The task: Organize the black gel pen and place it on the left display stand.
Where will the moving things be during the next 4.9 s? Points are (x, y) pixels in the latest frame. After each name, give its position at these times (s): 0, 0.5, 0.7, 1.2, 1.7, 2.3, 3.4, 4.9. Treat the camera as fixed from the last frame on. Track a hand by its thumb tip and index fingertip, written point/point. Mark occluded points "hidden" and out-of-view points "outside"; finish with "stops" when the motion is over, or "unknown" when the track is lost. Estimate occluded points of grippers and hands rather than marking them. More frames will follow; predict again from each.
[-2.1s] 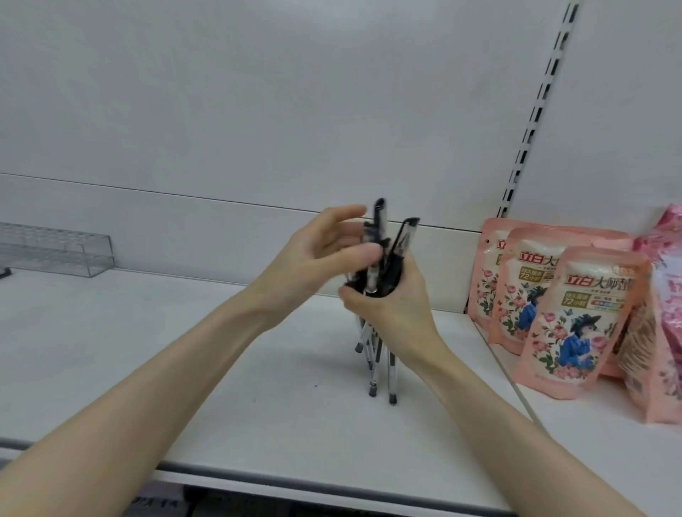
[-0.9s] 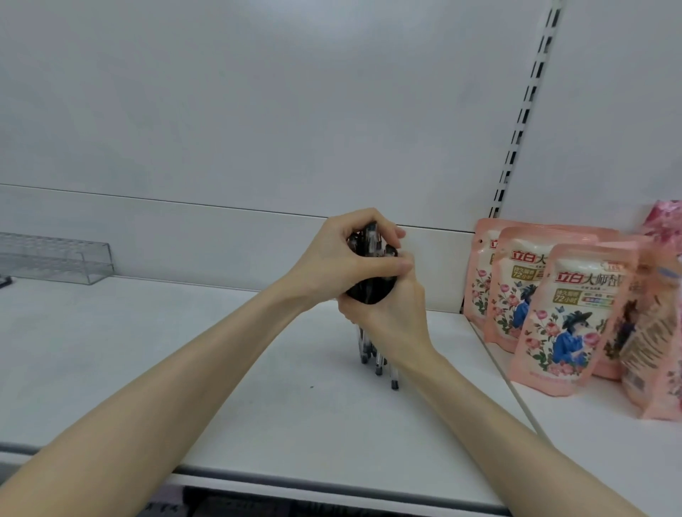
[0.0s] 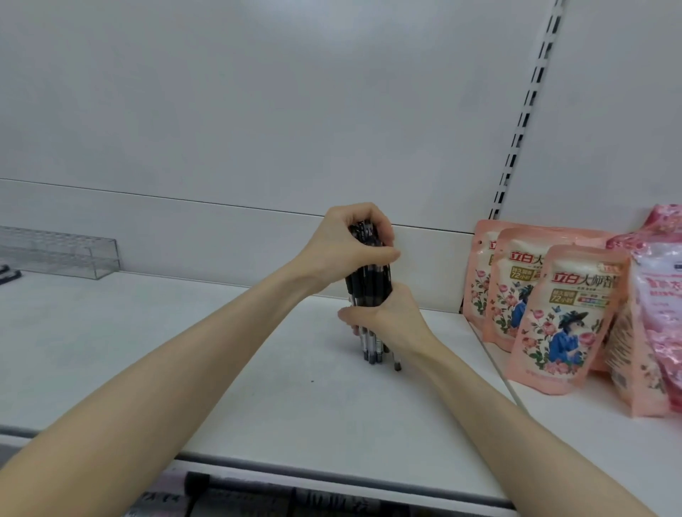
bundle of clear-barrel gel pens: (370, 290) (365, 292) (360, 292) (316, 296) (54, 300) outside outside outside
left hand: (394, 256)/(388, 240) (397, 283)/(404, 238) (389, 282)/(392, 246) (346, 276)/(329, 280) (94, 254)/(85, 268) outside outside outside
right hand: (343, 313)/(356, 305) (330, 322)/(337, 309) (324, 329)/(330, 319) (282, 331)/(293, 329) (1, 341)/(16, 340) outside outside outside

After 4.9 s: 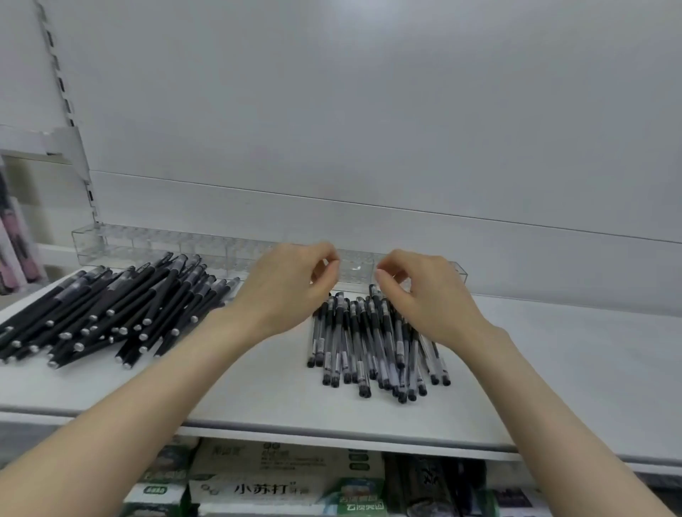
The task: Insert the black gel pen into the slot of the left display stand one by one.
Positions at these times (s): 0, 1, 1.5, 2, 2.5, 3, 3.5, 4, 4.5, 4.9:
black gel pen: hidden hidden hidden hidden (74, 240) (92, 189) (94, 180) (106, 208) stops
black gel pen: hidden hidden hidden hidden hidden hidden hidden hidden (75, 217) (96, 195)
black gel pen: hidden hidden (61, 308) (46, 303) (39, 211) (15, 181) (16, 204) (45, 212) (54, 224) (38, 218)
left hand: (339, 258)/(340, 267) (66, 287)/(72, 256) (82, 293)/(78, 259) (64, 290)/(67, 298) (53, 225)/(75, 224) (24, 186)/(51, 185) (23, 202)/(48, 205) (44, 218)/(64, 230) (55, 223)/(69, 236) (39, 220)/(63, 237)
right hand: (376, 267)/(375, 271) (82, 270)/(123, 257) (81, 289)/(121, 263) (70, 285)/(117, 264) (58, 217)/(76, 213) (90, 152)/(88, 146) (80, 151)/(85, 136) (94, 182)/(94, 169) (48, 193)/(54, 182) (80, 162)/(96, 142)

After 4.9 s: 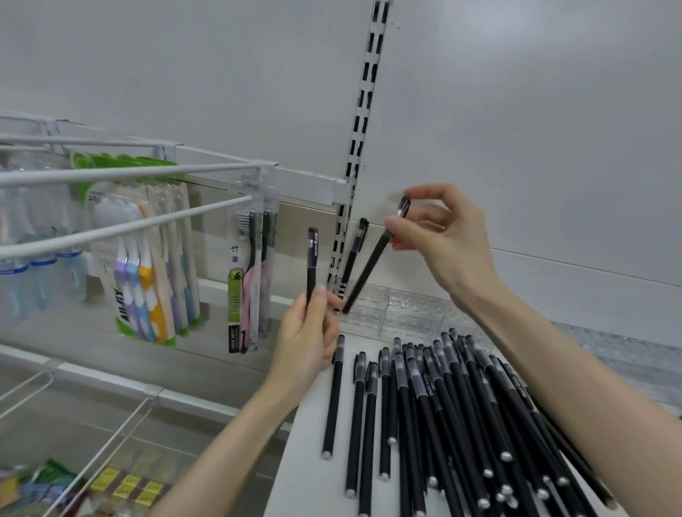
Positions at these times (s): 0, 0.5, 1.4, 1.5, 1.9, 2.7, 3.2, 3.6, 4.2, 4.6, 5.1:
black gel pen: (375, 256) (376, 238) (367, 255) (366, 257) (363, 264) stops
black gel pen: (311, 279) (320, 278) (344, 282) (347, 281) (396, 235) (376, 268) stops
black gel pen: hidden hidden hidden hidden hidden hidden hidden hidden (352, 400) (341, 387) (390, 322)
left hand: (325, 285)/(342, 306) (319, 286)/(332, 314) (346, 295)/(353, 307) (351, 297)/(358, 307) (355, 296)/(357, 277) (368, 307)/(369, 292) (373, 318)/(367, 302) (409, 397)/(356, 344) (376, 405)/(359, 397) (380, 372)/(350, 391) (426, 322)/(426, 309)
right hand: (387, 221)/(403, 197) (376, 206)/(397, 193) (359, 261)/(362, 238) (360, 263)/(369, 238) (407, 212)/(423, 188) (391, 243)/(389, 225) (406, 256)/(407, 249) (429, 354)/(426, 338) (433, 389)/(421, 339) (436, 385)/(424, 339) (440, 284)/(440, 254)

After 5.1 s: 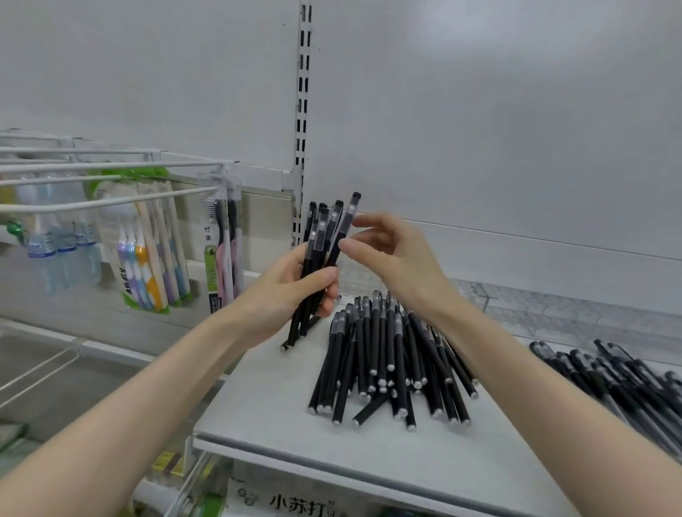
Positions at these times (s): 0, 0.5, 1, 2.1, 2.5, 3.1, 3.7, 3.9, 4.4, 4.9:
black gel pen: (337, 245) (340, 220) (347, 208) (335, 232) (332, 240) stops
black gel pen: hidden hidden hidden hidden hidden (331, 228) (355, 214) (353, 219) (346, 237) (345, 246)
black gel pen: (310, 272) (310, 248) (296, 249) (306, 257) (304, 255) (307, 259) (298, 254) (299, 256) (307, 258) (307, 259)
left hand: (337, 270)/(341, 263) (336, 246)/(342, 231) (308, 237)/(314, 242) (318, 244)/(329, 257) (315, 243)/(328, 256) (321, 247)/(333, 261) (310, 243)/(320, 256) (312, 243)/(322, 257) (322, 248)/(331, 258) (321, 249)/(332, 261)
right hand: (341, 240)/(347, 220) (344, 201)/(355, 179) (363, 192)/(372, 165) (350, 216)/(348, 203) (342, 216)/(345, 200) (337, 211)/(341, 187) (361, 194)/(370, 172) (358, 201)/(365, 179) (355, 220)/(351, 201) (353, 227)/(350, 208)

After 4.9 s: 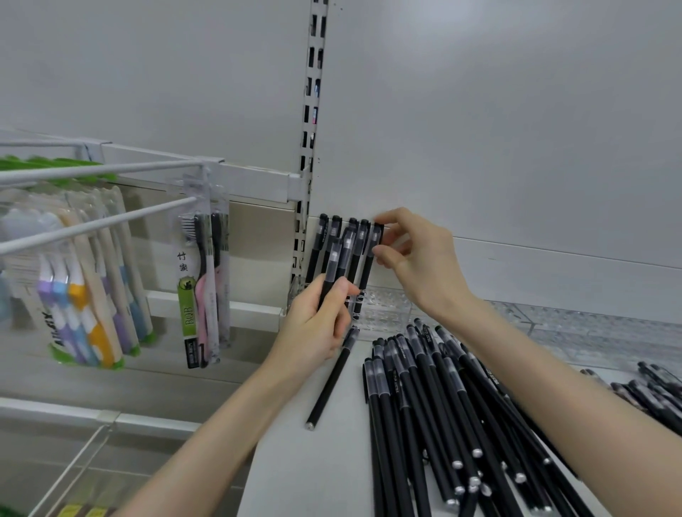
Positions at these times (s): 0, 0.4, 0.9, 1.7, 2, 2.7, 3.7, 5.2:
black gel pen: hidden (354, 274) (376, 254) (382, 263) (381, 270) stops
black gel pen: (326, 291) (334, 296) (327, 292) (336, 282) (344, 281) (382, 267) (393, 272) (395, 271)
left hand: (344, 278)/(357, 292) (357, 283)/(368, 297) (355, 282)/(355, 294) (344, 277)/(359, 290) (347, 281)/(363, 286) (382, 302)/(372, 290) (376, 311)/(361, 290) (391, 390)/(368, 400)
right hand: (376, 245)/(372, 221) (364, 256)/(365, 229) (381, 234)/(391, 199) (387, 239)/(392, 217) (393, 239)/(395, 219) (392, 243)/(404, 211) (395, 249)/(399, 224) (438, 381)/(418, 339)

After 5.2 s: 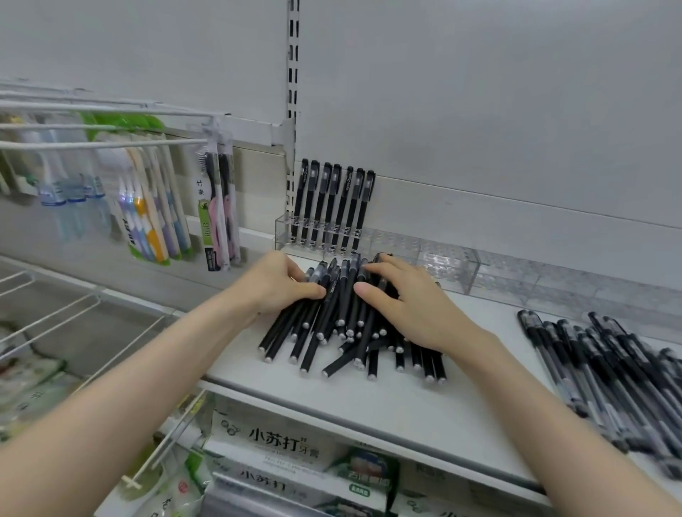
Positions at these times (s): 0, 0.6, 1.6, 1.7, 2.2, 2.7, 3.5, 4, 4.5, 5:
black gel pen: hidden hidden (369, 200) (368, 201) (386, 187) (379, 208) (372, 207) (366, 206) stops
black gel pen: (293, 304) (286, 276) (339, 210) (337, 211) (321, 193) (337, 192) (361, 200) (395, 182) (397, 183) (385, 209)
left hand: (327, 288)/(312, 294) (309, 243)/(314, 257) (356, 195)/(360, 214) (351, 193)/(359, 212) (322, 192)/(338, 191) (333, 203)/(348, 202) (345, 216)/(349, 224) (352, 234)/(369, 229) stops
right hand: (356, 280)/(361, 258) (367, 266)/(366, 257) (372, 172)/(388, 156) (372, 173)/(389, 153) (387, 167)/(400, 143) (385, 185)/(385, 167) (366, 184)/(376, 154) (406, 163)/(416, 136) (409, 164)/(418, 138) (399, 187)/(396, 167)

